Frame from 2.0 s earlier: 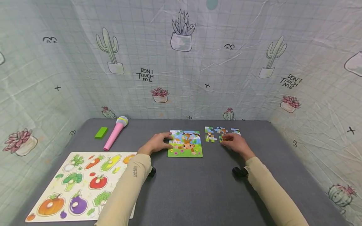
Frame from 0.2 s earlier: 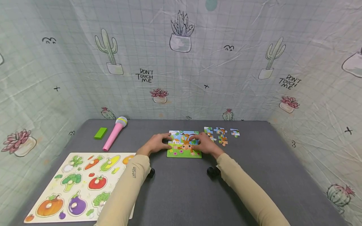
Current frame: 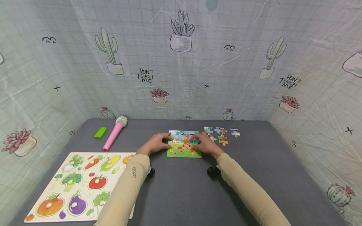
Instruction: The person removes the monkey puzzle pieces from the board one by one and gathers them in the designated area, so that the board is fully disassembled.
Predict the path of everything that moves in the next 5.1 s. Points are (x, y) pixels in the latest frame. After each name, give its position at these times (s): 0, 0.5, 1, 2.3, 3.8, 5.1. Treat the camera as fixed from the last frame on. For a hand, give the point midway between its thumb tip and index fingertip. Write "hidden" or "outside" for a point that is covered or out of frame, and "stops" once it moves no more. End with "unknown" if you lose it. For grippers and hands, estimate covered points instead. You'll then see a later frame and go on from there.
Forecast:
blue and green jigsaw edge piece: (194, 143) (194, 142) (193, 142) (209, 140) (237, 141) (238, 145)
right hand: (190, 146) (190, 146) (190, 144) (204, 141) (235, 141) (210, 140)

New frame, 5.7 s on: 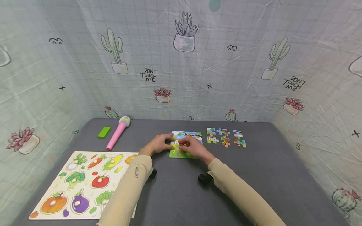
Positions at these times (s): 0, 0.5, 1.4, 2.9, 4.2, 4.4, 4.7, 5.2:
green jigsaw corner piece with flowers: (175, 153) (175, 151) (177, 148) (177, 146) (213, 149) stops
right hand: (178, 146) (175, 152) (175, 151) (180, 145) (213, 148) stops

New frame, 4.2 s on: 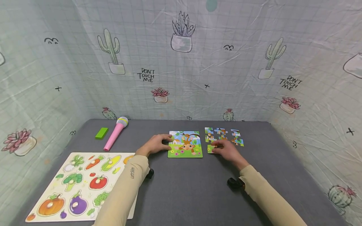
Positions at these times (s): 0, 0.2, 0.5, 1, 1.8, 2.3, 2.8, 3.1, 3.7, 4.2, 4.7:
right hand: (211, 148) (211, 148) (211, 149) (211, 151) (201, 146) (189, 147) (188, 146) (188, 147) (186, 152) stops

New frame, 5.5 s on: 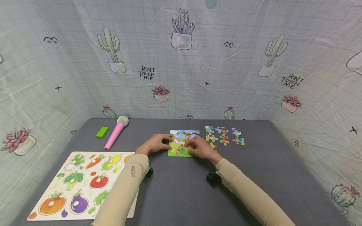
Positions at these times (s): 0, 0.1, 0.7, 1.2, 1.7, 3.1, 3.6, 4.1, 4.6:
green jigsaw piece with monkey face: (185, 150) (186, 149) (191, 144) (212, 147) (225, 150) stops
right hand: (186, 150) (186, 149) (192, 145) (212, 146) (226, 148) (224, 149) (207, 143) (194, 147) (192, 151)

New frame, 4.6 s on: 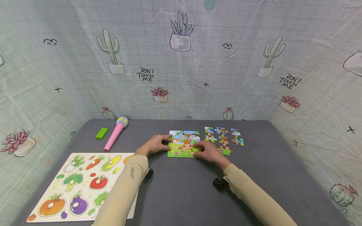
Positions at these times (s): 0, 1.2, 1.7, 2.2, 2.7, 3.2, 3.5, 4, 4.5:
green jigsaw corner piece with monkey ear: (196, 151) (195, 151) (194, 150) (194, 149) (204, 149) (230, 152) (238, 153) stops
right hand: (192, 152) (190, 153) (190, 151) (189, 151) (200, 149) (226, 152) (237, 152) stops

